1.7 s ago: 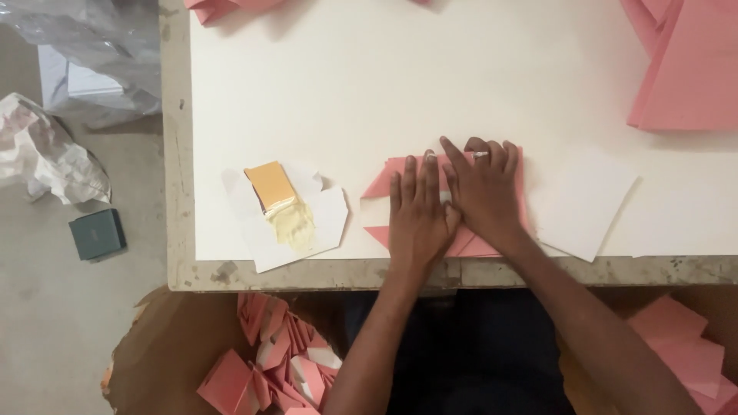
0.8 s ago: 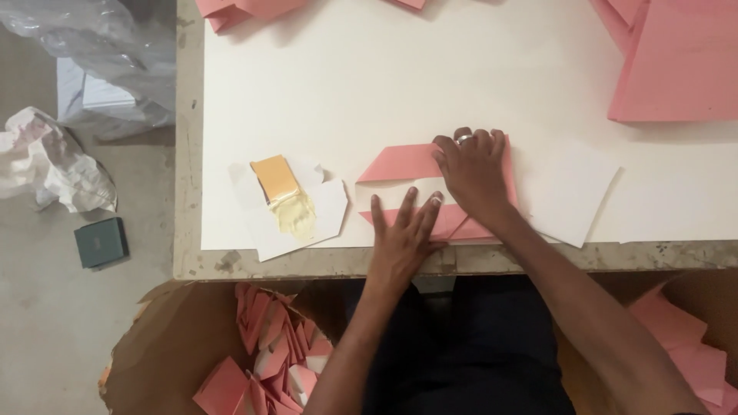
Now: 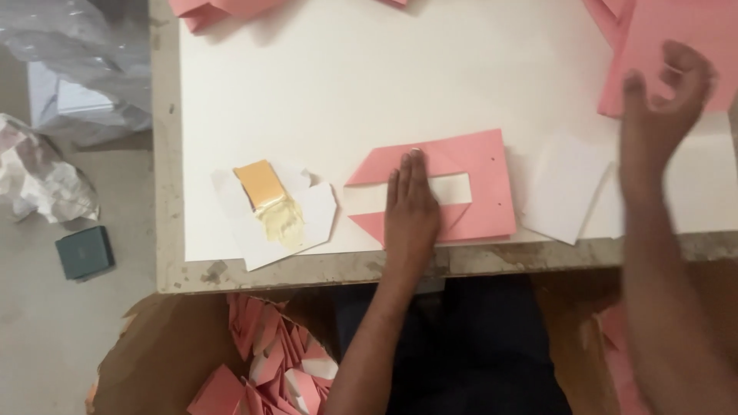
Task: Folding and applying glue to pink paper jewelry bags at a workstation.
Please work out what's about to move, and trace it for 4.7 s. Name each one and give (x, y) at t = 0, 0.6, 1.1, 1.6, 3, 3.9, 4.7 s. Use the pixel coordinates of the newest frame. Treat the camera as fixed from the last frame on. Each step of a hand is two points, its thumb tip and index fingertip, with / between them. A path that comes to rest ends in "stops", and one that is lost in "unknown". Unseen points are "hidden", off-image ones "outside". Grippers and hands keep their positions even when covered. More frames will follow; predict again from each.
white rectangular card: hidden (583, 176) (448, 160) (440, 165) (417, 197) (415, 190) (413, 191)
left hand: (420, 198)/(416, 164) (420, 192)/(413, 158) (421, 190)/(411, 160) (417, 196)/(361, 162) (421, 218)/(419, 172) (433, 242)/(390, 176) (430, 237)/(386, 184)
right hand: (605, 100)/(633, 73) (596, 160)/(616, 149) (481, 141)/(464, 144) (468, 154)/(456, 153) (428, 179)/(436, 152) (423, 186)/(431, 159) (422, 185)/(429, 155)

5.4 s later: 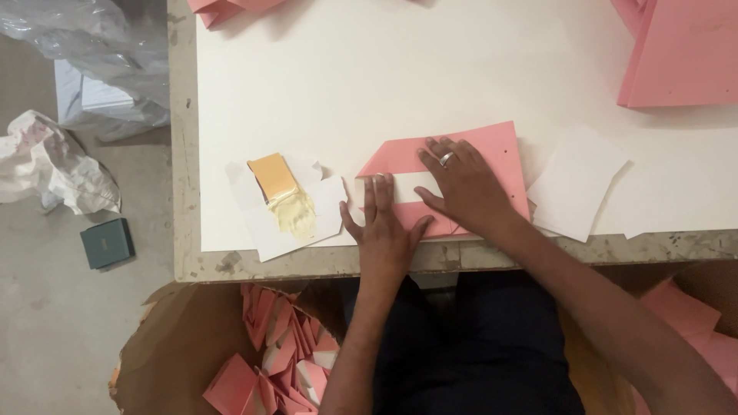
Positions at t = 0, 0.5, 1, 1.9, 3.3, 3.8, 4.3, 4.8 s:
left hand: (431, 219)/(385, 177) (335, 234)/(300, 220) (337, 225)/(311, 208) (369, 174)/(379, 148) (334, 206)/(351, 187) (349, 203)/(361, 187) (357, 213)/(366, 199) (378, 240)/(385, 219)
right hand: (418, 188)/(422, 146) (417, 186)/(409, 151) (410, 199)/(407, 152) (410, 199)/(402, 158) stops

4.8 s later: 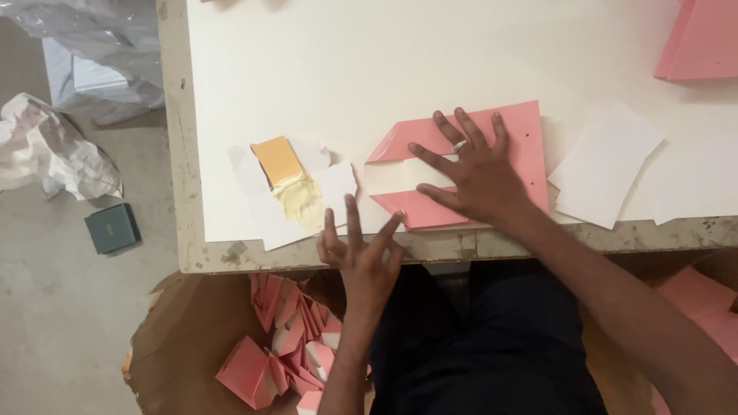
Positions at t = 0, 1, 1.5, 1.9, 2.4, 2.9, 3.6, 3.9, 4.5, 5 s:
left hand: (387, 236)/(394, 215) (340, 239)/(321, 214) (322, 230)/(306, 210) (434, 203)/(426, 166) (457, 161)/(462, 130) (457, 160)/(465, 139) (462, 201)/(475, 198) (479, 189)/(479, 189) (469, 210)/(473, 209) (472, 231)/(465, 207)
right hand: (421, 190)/(411, 146) (424, 194)/(434, 142) (438, 192)/(440, 153) (441, 195)/(452, 167) (462, 203)/(464, 188) (459, 202)/(467, 190) (477, 175)/(463, 174) stops

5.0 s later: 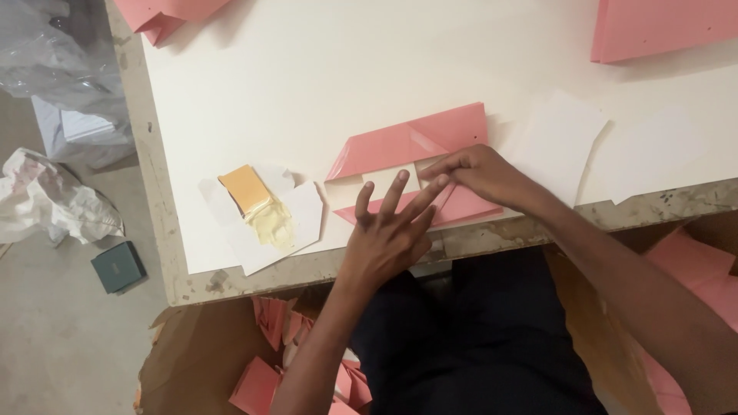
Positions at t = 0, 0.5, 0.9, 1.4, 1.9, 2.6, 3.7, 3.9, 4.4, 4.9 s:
left hand: (437, 236)/(426, 214) (409, 248)/(405, 222) (336, 231)/(327, 201) (385, 207)/(376, 188) (391, 230)/(345, 190) (394, 221)/(352, 181) (393, 218)/(351, 164) (394, 216)/(350, 164) (393, 212)/(367, 150) (396, 212)/(374, 142)
right hand: (435, 176)/(425, 179) (437, 173)/(426, 178) (448, 174)/(428, 175) (444, 175)/(425, 178) (440, 180)/(421, 181) (437, 184)/(419, 179) (438, 185)/(418, 176) (441, 185)/(422, 177) (439, 184)/(420, 178) (451, 163)/(450, 128)

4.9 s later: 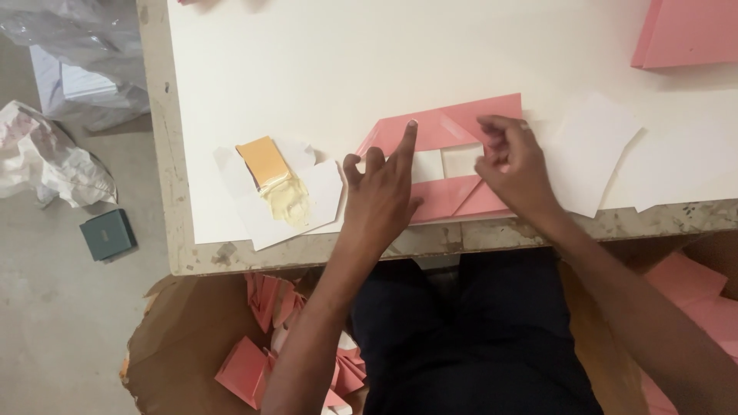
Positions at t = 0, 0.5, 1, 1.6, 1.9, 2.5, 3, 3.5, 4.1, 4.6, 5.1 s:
pink paper bag: (444, 160) (448, 169) (448, 168) (451, 169) stops
left hand: (420, 202)/(408, 127) (421, 207)/(406, 122) (419, 207)/(418, 121) (423, 202)/(418, 114) (420, 203)/(420, 115) (424, 208)/(385, 122) (392, 215)/(327, 187) (420, 205)/(359, 169) (446, 211)/(404, 171) (469, 228)/(420, 192) (467, 233)/(419, 192)
right hand: (483, 156)/(486, 120) (443, 170)/(457, 130) (448, 174)/(458, 126) (442, 196)/(468, 131) (444, 195)/(462, 131) (440, 192)/(431, 162) (441, 197)/(422, 156) (442, 198)/(426, 149) (445, 183)/(416, 160) (411, 156)/(413, 130) (405, 162)/(408, 111)

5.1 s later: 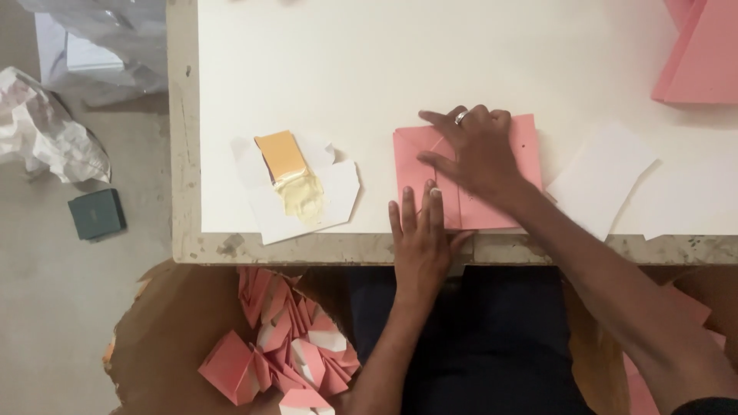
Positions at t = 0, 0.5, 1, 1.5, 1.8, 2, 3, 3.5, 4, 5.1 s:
pink paper bag: (468, 174) (462, 177) (466, 172) (466, 174) (459, 182) (462, 211) hidden hidden hidden hidden
pink paper bag: (708, 54) (708, 54) (708, 54) (553, 92) (477, 111) (472, 144) (457, 168) (450, 177) (450, 175) (451, 171)
left hand: (475, 235)/(433, 192) (436, 197)/(401, 169) (425, 210)/(418, 172) (423, 209)/(418, 175) (426, 197)/(407, 175) (429, 200)/(376, 177) (461, 228)/(435, 200) (455, 230)/(434, 202) (439, 178)/(432, 126) (470, 242)/(458, 178)
right hand: (420, 162)/(426, 112) (418, 160)/(421, 120) (718, 49)/(689, 15) unknown

